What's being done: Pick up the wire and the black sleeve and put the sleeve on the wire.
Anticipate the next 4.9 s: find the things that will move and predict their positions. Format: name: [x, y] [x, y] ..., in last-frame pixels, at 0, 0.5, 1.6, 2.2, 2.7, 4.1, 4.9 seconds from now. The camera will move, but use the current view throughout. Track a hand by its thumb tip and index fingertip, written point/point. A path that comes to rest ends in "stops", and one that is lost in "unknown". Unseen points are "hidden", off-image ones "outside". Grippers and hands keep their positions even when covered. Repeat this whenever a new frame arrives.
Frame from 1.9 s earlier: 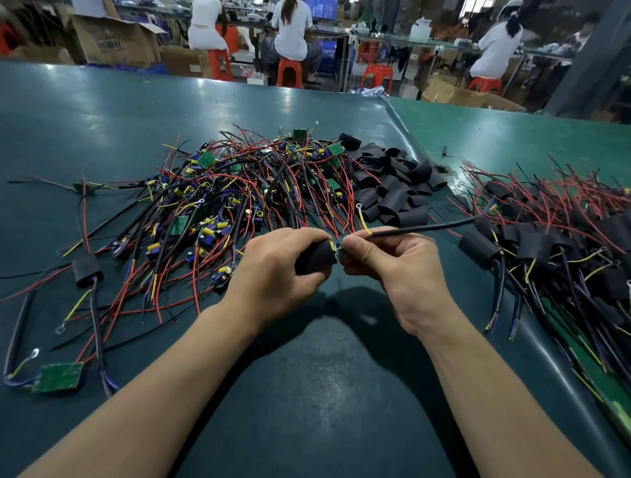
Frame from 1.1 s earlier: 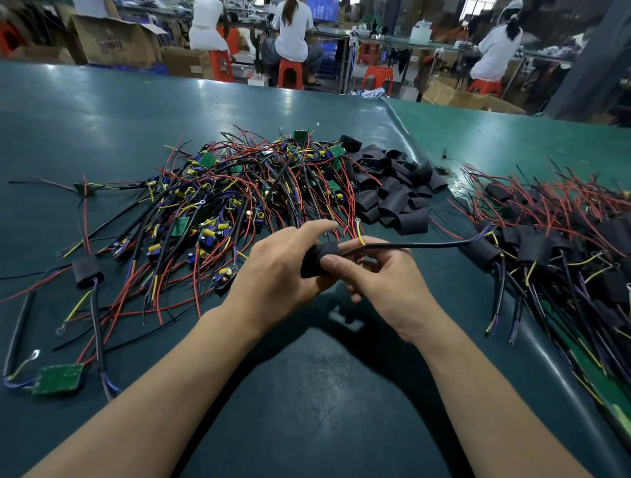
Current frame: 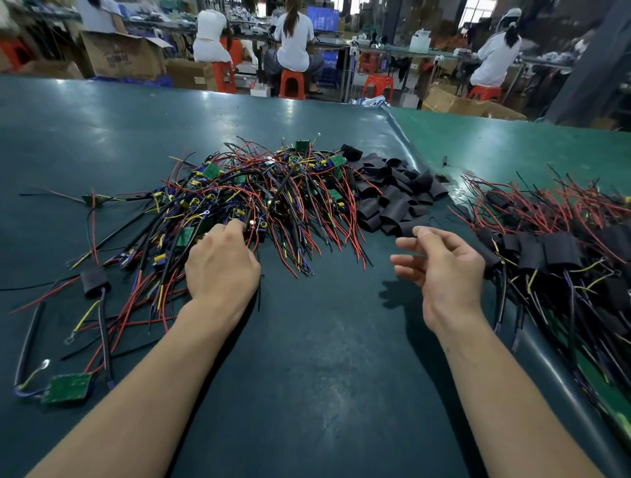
wire harness with circuit board: [237, 215] [299, 193] [369, 240] [434, 215] [446, 213] [404, 229] [399, 234]
black sleeve: hidden hidden hidden hidden hidden [306, 275] [308, 256]
left hand: [240, 241]/[238, 226] [283, 211]/[288, 195] [330, 255]/[326, 242] [321, 250]/[319, 250] [385, 213]/[377, 200] [315, 281]/[316, 253] [309, 262]/[306, 241]
right hand: [419, 231]/[415, 233] [370, 230]/[368, 232] [342, 244]/[337, 238] [426, 217]/[443, 209] [442, 217]/[458, 208] [399, 230]/[408, 223] [393, 231]/[398, 226]

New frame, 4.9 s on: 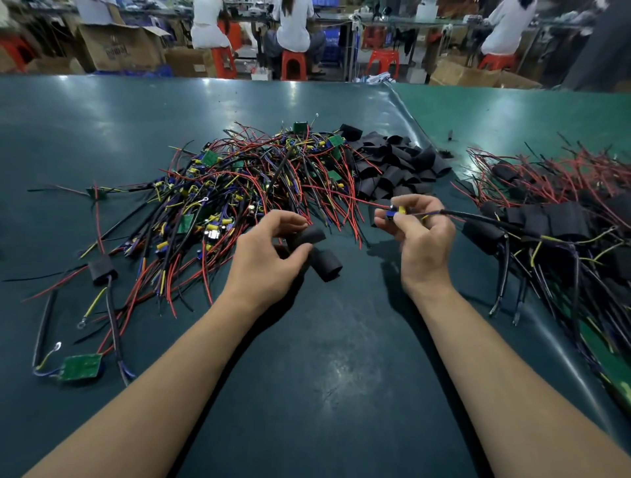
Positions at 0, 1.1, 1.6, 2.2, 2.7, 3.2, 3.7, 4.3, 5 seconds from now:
wire harness with circuit board: [397, 212] [433, 216] [433, 218] [430, 214] [414, 213] [420, 215] [423, 216] stops
black sleeve: [307, 238] [307, 226] [312, 231] [319, 237] [322, 240] [320, 236] [313, 228] stops
left hand: [307, 244]/[304, 223] [310, 240]/[298, 210] [314, 246]/[303, 215] [322, 248]/[314, 217] [323, 252]/[317, 219] [320, 246]/[316, 216] [309, 237]/[310, 214] [308, 233]/[313, 219] [306, 234]/[312, 221]
right hand: [392, 209]/[396, 203] [405, 220]/[415, 205] [404, 224]/[413, 210] [400, 217]/[410, 205] [386, 216]/[395, 205] [392, 215]/[402, 206] [393, 218]/[403, 207] [397, 217]/[408, 208] [397, 221]/[407, 212]

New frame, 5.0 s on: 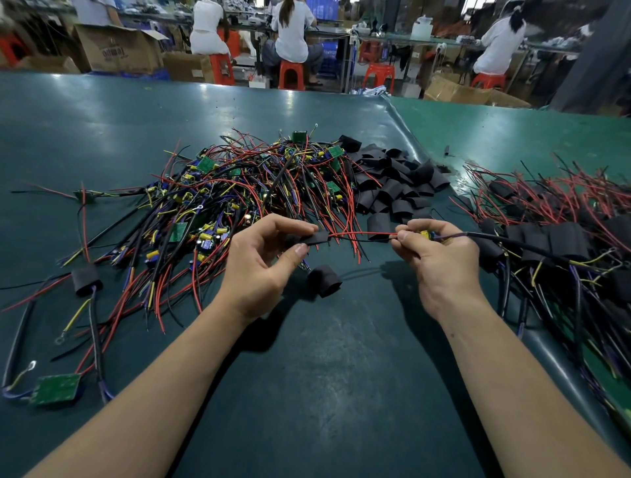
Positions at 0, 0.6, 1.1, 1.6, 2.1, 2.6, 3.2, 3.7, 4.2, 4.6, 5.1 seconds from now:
wire harness with circuit board: [427, 235] [383, 230] [359, 239] [355, 239] [357, 237] [352, 234] [355, 230] [345, 230] [353, 226] stops
black sleeve: [310, 239] [324, 247] [329, 255] [326, 253] [326, 248] [328, 243] [333, 240] [330, 240] [333, 238] [332, 241] [333, 245]
left hand: [304, 248]/[310, 233] [311, 264]/[322, 255] [330, 275]/[333, 236] [327, 265]/[331, 240] [326, 261]/[328, 238] [326, 258]/[328, 235] [333, 255]/[333, 243] [335, 253]/[331, 248] [338, 251]/[329, 230] [344, 265]/[330, 229] [336, 263]/[327, 237]
right hand: [396, 235]/[407, 227] [374, 224]/[383, 215] [359, 249]/[359, 232] [351, 251]/[354, 231] [355, 248]/[354, 233] [367, 226]/[347, 223] [365, 221]/[355, 219] [352, 231]/[351, 222] [366, 223]/[362, 222] [362, 228]/[356, 224] [361, 234]/[362, 225]

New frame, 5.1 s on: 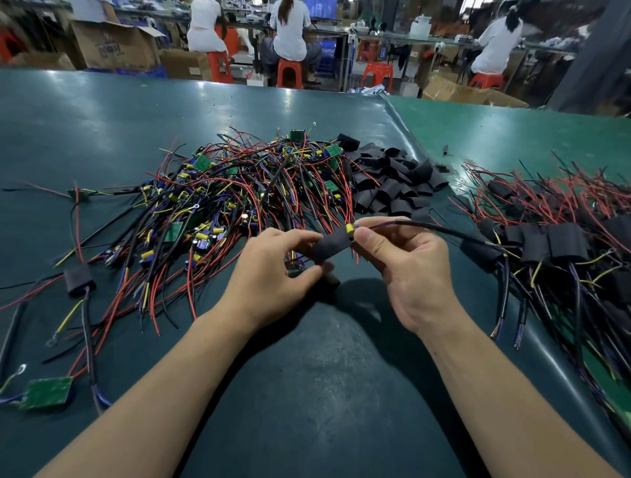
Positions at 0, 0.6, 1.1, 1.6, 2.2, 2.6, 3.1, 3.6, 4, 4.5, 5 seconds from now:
wire harness with circuit board: [351, 230] [314, 252] [313, 261] [326, 255] [330, 260] [511, 196] hidden hidden hidden hidden hidden
black sleeve: [331, 244] [296, 258] [295, 263] [299, 259] [304, 261] [488, 183] hidden hidden hidden hidden hidden
black sleeve: [327, 281] [327, 281] [327, 281] [327, 281] [327, 281] [327, 281] [327, 281] [327, 281] [327, 290] [327, 299] [298, 263]
wire harness with circuit board: hidden hidden hidden hidden hidden hidden hidden [277, 195] [336, 230] [425, 205] [452, 206]
left hand: [334, 263]/[325, 236] [300, 247]/[286, 255] [307, 266]/[291, 273] [305, 263]/[286, 268] [304, 266]/[290, 265] [306, 237]/[271, 183] [275, 245]/[257, 238] [263, 218]/[262, 212] [334, 255]/[341, 245] [353, 300]/[355, 283] [320, 264]/[303, 253]
right hand: [359, 233]/[361, 225] [317, 260]/[321, 252] [310, 268]/[309, 255] [317, 257]/[319, 255] [304, 264]/[317, 258] [491, 191]/[475, 198] [431, 220]/[423, 224] [379, 226]/[374, 226] [338, 249]/[337, 212] [443, 189]/[418, 202] [477, 183]/[455, 195]

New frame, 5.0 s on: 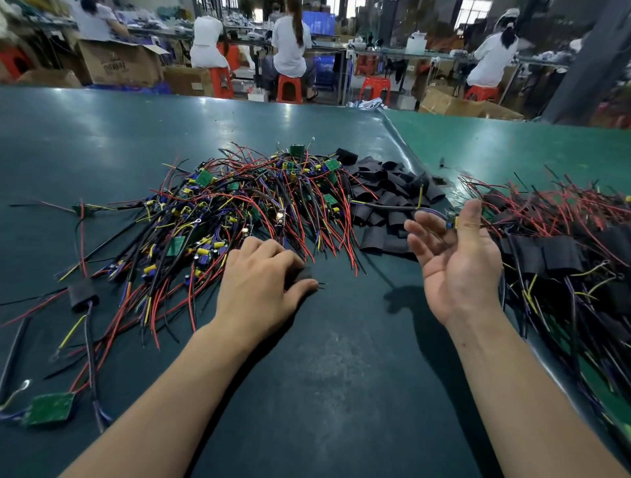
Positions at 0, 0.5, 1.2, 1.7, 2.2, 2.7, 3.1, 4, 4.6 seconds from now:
black sleeve: [299, 277] [309, 280] [307, 251] [310, 257] [309, 255] [307, 253] [302, 243] [311, 258] [326, 264]
wire harness with circuit board: [449, 221] [436, 222] [447, 205] [434, 225] [432, 225] [422, 230] [416, 238] [416, 250] [370, 246]
left hand: [321, 278]/[303, 267] [319, 281]/[314, 266] [316, 256]/[308, 230] [318, 263]/[316, 239] [316, 261]/[313, 235] [315, 260]/[310, 235] [310, 253]/[300, 226] [314, 266]/[313, 240] [329, 273]/[327, 247]
right hand: [471, 199]/[451, 210] [448, 200]/[438, 213] [450, 224]/[429, 198] [443, 199]/[422, 218] [430, 205]/[417, 213] [418, 213]/[405, 220] [410, 220]/[400, 229] [409, 236]/[400, 243] [360, 241]/[359, 242]

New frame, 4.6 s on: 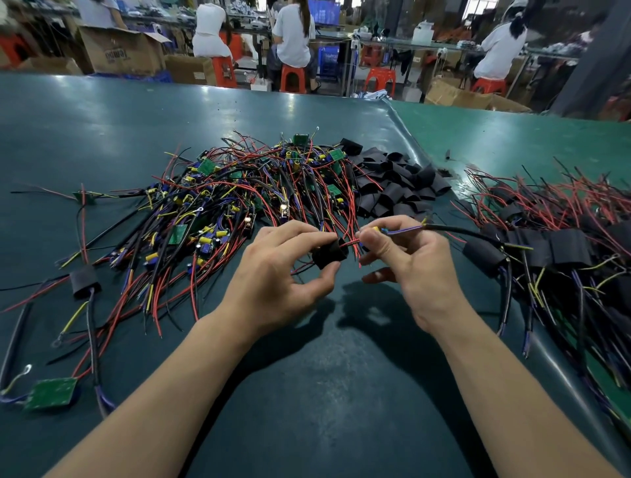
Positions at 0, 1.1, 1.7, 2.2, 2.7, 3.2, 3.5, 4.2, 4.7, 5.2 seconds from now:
black sleeve: [329, 253] [338, 254] [330, 241] [332, 243] [334, 244] [529, 236] stops
wire harness with circuit board: [375, 235] [362, 242] [351, 234] [354, 236] [359, 239] [537, 268] stops
wire harness with circuit board: [284, 210] [284, 210] [284, 210] [284, 210] [284, 210] [284, 210] [284, 210] [399, 206] [402, 220] [420, 202]
left hand: [333, 263]/[331, 236] [340, 261]/[338, 242] [327, 248]/[326, 229] [333, 250]/[332, 227] [334, 258]/[334, 222] [299, 247]/[292, 235] [285, 248]/[282, 232] [347, 259]/[348, 259] [338, 255]/[334, 267] [364, 324]/[371, 297]
right hand: [365, 229]/[363, 231] [368, 221]/[367, 233] [354, 232]/[355, 229] [354, 239]/[351, 242] [335, 247]/[338, 253] [493, 227]/[480, 223] [454, 224]/[443, 222] [403, 212]/[400, 202] [405, 222]/[399, 213] [438, 199]/[426, 197]

